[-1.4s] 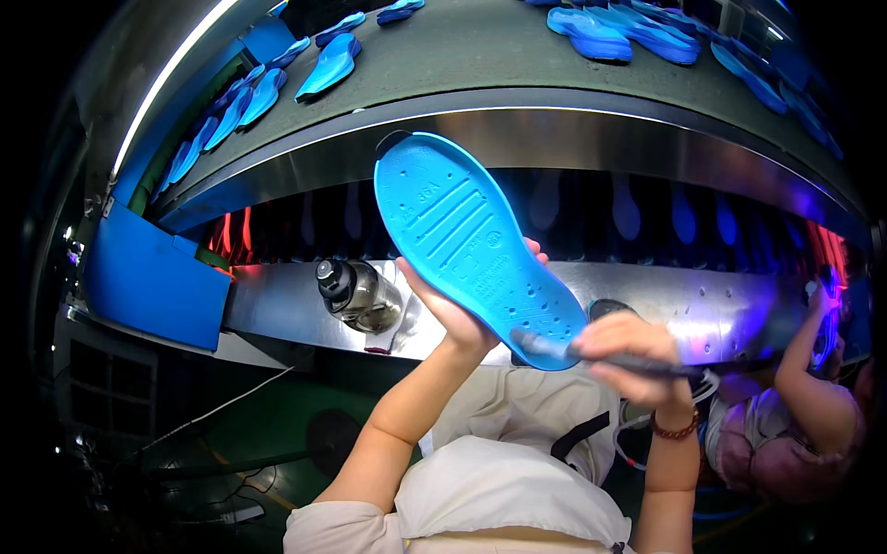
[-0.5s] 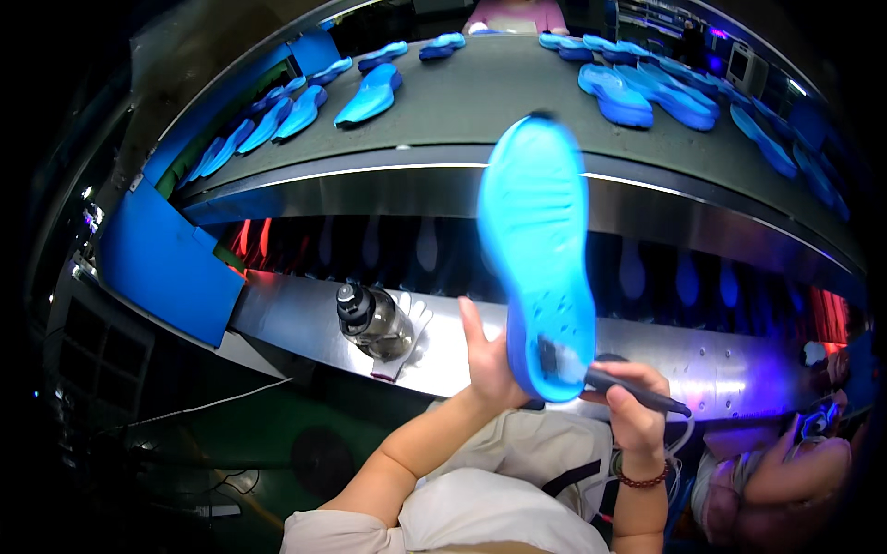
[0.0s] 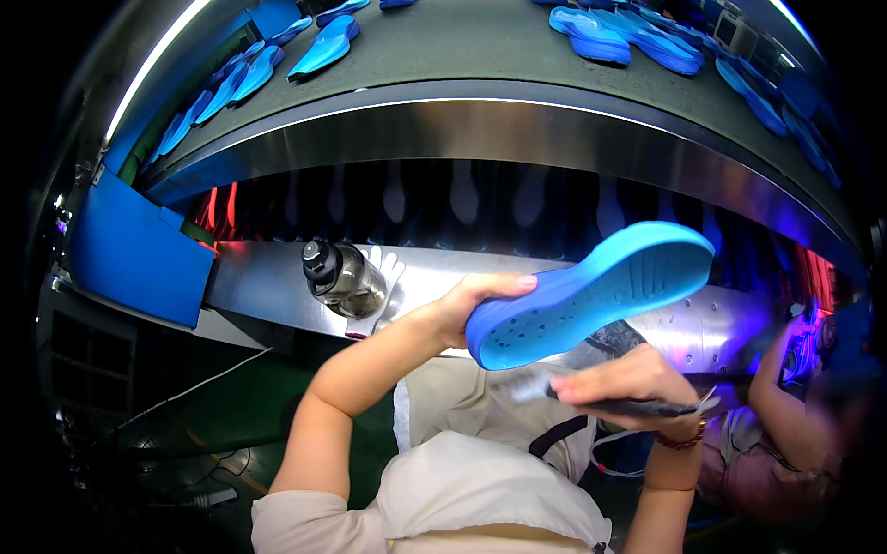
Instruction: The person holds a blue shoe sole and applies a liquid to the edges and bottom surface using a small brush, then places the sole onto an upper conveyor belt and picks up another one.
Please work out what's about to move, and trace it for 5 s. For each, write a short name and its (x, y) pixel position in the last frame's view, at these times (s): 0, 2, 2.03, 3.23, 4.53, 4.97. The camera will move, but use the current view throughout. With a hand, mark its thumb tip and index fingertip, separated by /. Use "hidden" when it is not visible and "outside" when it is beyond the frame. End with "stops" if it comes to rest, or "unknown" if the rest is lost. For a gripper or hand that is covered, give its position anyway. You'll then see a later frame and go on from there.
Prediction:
small black-handled brush: (604, 400) (570, 393) (569, 401) (552, 429) (641, 275) (650, 331)
blue shoe sole: (592, 296) (476, 261) (476, 256) (575, 238) (555, 304) (463, 56)
left hand: (531, 274)/(571, 288) (401, 224)/(496, 208) (402, 220)/(498, 206) (505, 225)/(558, 240) (513, 286)/(542, 297) (378, 77)/(451, 57)
right hand: (581, 408)/(567, 393) (557, 398)/(550, 375) (562, 402)/(554, 381) (549, 422)/(537, 410) (628, 288)/(629, 272) (661, 337)/(648, 318)

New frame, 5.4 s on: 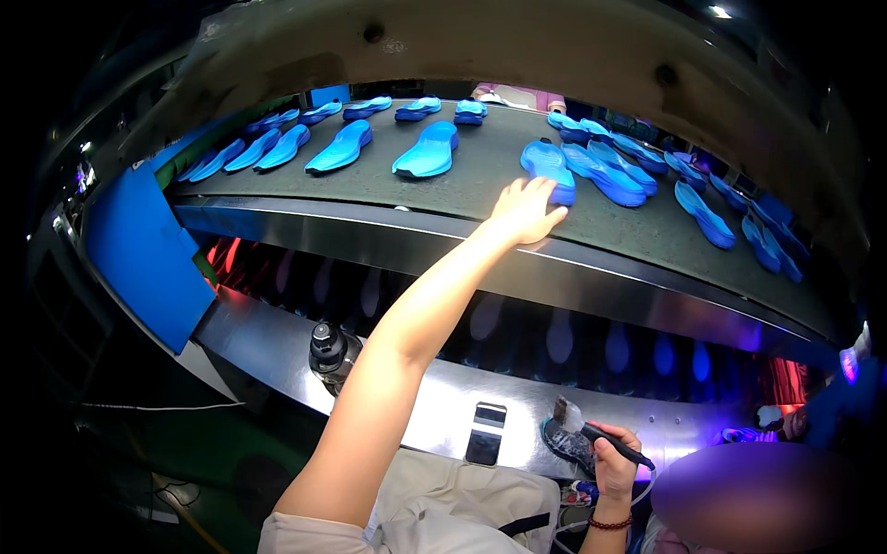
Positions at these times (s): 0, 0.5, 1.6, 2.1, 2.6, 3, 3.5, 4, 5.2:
small black-handled brush: (601, 435) (614, 436) (532, 414) (568, 420) (577, 444) (563, 485) (579, 455) (560, 483) (595, 476)
blue shoe sole: (549, 170) (542, 187) (518, 418) (524, 426) (516, 393) (496, 360) (521, 344) (581, 403) (520, 411)
left hand: (565, 209)/(552, 172) (565, 217)/(559, 192) (478, 386)/(525, 391) (475, 383)/(542, 400) (448, 363)/(538, 373) (418, 345)/(516, 341) (443, 333)/(533, 335) (518, 393)/(549, 404) (453, 361)/(486, 385)
right hand: (599, 442)/(603, 425) (615, 441)/(616, 425) (525, 409)/(530, 396) (554, 430)/(555, 413) (555, 461)/(554, 446) (555, 489)/(554, 474) (578, 465)/(577, 447) (553, 491)/(544, 478) (588, 482)/(586, 468)

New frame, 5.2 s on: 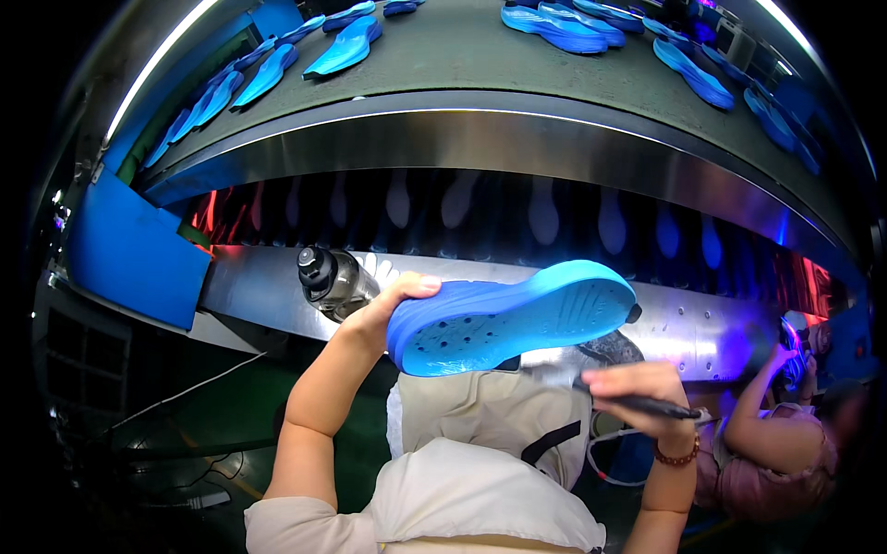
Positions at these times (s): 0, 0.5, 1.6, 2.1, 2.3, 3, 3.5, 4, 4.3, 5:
small black-handled brush: (610, 393) (559, 374) (565, 372) (577, 359) (574, 365) (605, 405) (606, 315) (649, 349) (627, 237) (613, 218)
blue shoe sole: (513, 320) (510, 297) (524, 224) (537, 212) (541, 201) (556, 338) (570, 293) (536, 208) (421, 17) (420, 32)
left hand: (428, 266)/(475, 286) (457, 252)/(528, 258) (446, 282)/(526, 257) (463, 245)/(527, 240) (462, 227)/(527, 227) (549, 307)/(551, 329) (522, 272)/(551, 285) (457, 205)/(509, 203) (384, 53)/(434, 38) (566, 49)/(559, 14)
right hand: (602, 400)/(598, 385) (554, 373)/(551, 363) (563, 389)/(562, 368) (571, 369)/(568, 347) (558, 381)/(555, 361) (596, 401)/(579, 395) (603, 326)/(594, 312) (641, 349)/(631, 334) (612, 233)/(648, 178) (596, 210)/(634, 169)

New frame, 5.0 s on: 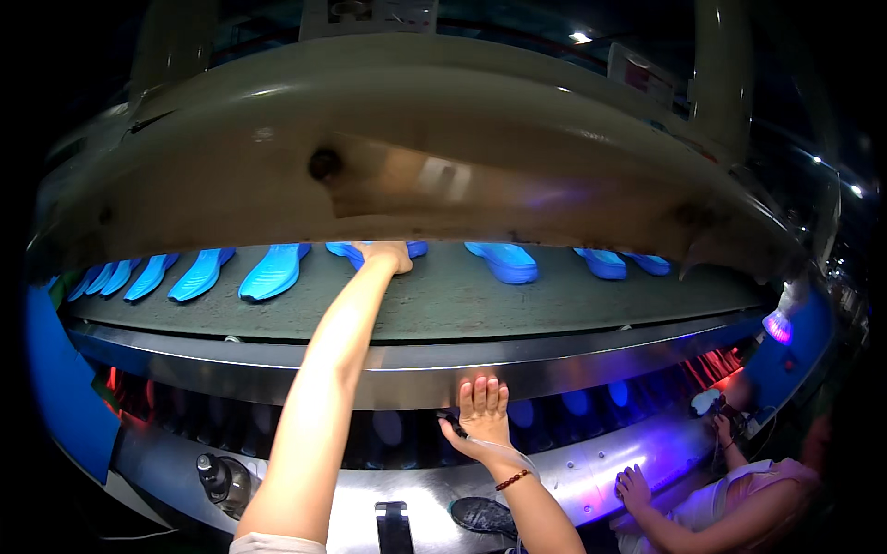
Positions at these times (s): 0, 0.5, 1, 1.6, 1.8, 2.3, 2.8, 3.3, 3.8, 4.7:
small black-handled brush: (455, 425) (463, 439) (518, 495) (455, 491) (415, 525) (436, 533) (462, 538) outside (457, 546) outside
blue shoe sole: (363, 253) (466, 272) (335, 408) (416, 531) (404, 521) (409, 531) (375, 501) (354, 484) (402, 462) (435, 542)
blue shoe sole: (410, 249) (501, 284) stops
left hand: (406, 263)/(402, 223) (475, 299)/(460, 282) (299, 463)/(331, 440) (367, 504)/(430, 501) (356, 496)/(411, 491) (357, 494)/(425, 494) (313, 480)/(403, 473) (283, 464)/(369, 446) (343, 488)/(414, 473) (394, 517)/(423, 529)
right hand: (442, 418)/(464, 380) (455, 435)/(468, 386) (516, 500)/(512, 486) (440, 493)/(436, 484) (407, 527)/(406, 513) (430, 537)/(422, 522) (451, 553)/(441, 539) outside (456, 553)/(447, 538) outside

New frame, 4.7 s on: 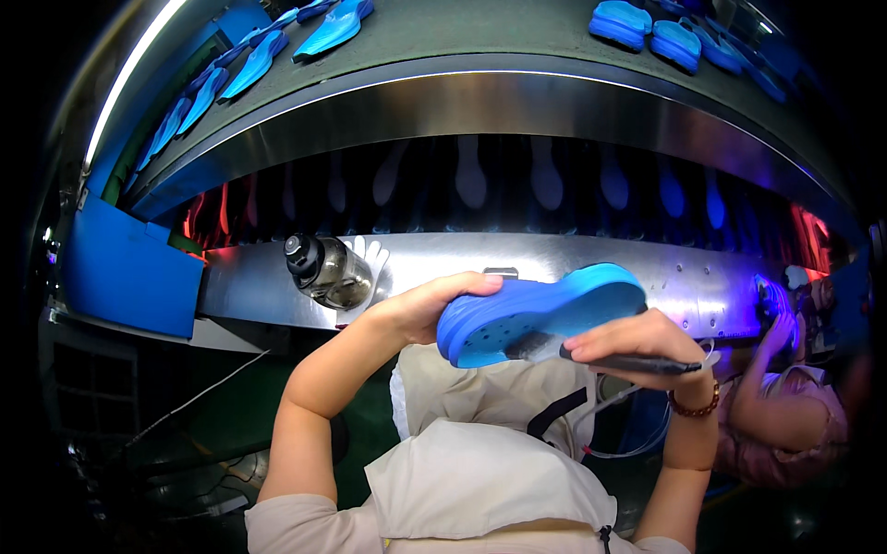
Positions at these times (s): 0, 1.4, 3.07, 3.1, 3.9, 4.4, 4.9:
small black-handled brush: (603, 357) (576, 327) (601, 369) (600, 359) (636, 241) (632, 294) (636, 298)
blue shoe sole: (541, 316) (462, 253) (559, 302) (560, 304) (532, 271) (461, 37) (410, 7)
blue shoe sole: (619, 24) (619, 24) (619, 24) (619, 24) (619, 24) (619, 24) outside
left hand: (495, 276)/(525, 301) (381, 212)/(470, 195) (529, 263)/(546, 291) (531, 267)/(545, 294) (494, 251)/(530, 260) (401, 55)/(467, 43) (568, 39)/(552, 24)
right hand: (601, 369)/(585, 356) (561, 353)/(554, 330) (586, 379)/(569, 368) (587, 377)/(570, 366) (620, 246)/(614, 235) (647, 297)/(632, 281) (643, 299)/(634, 282)

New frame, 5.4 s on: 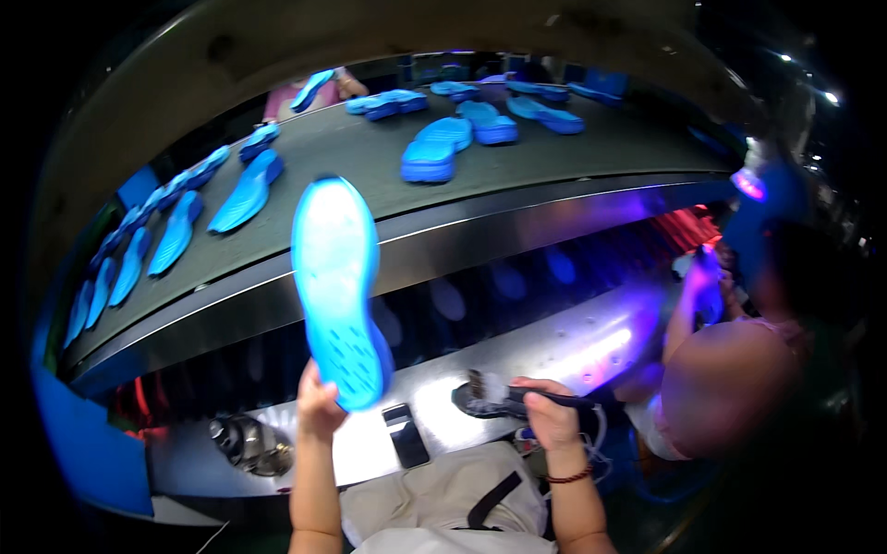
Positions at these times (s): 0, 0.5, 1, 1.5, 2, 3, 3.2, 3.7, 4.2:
small black-handled brush: (528, 396) (458, 368) (449, 439) (456, 448) (461, 445) (460, 455) (486, 473) (499, 456) (471, 426)
blue shoe sole: (340, 291) (419, 427) (392, 421) (395, 419) (338, 387) (426, 387) (432, 418) (409, 440) (376, 416)
left hand: (324, 386)/(342, 346) (369, 410)/(436, 400) (342, 408)/(410, 395) (332, 405)/(408, 384) (277, 398)/(365, 357) (372, 416)/(416, 389) (384, 418)/(423, 413) (361, 420)/(399, 422) (324, 387)/(391, 372)
right hand: (527, 400)/(519, 384) (447, 372)/(442, 363) (448, 450)/(438, 440) (446, 461)/(431, 445) (460, 458)/(450, 445) (456, 467)/(439, 454) (482, 484)/(458, 481) (493, 462)/(474, 457) (462, 435)/(452, 421)

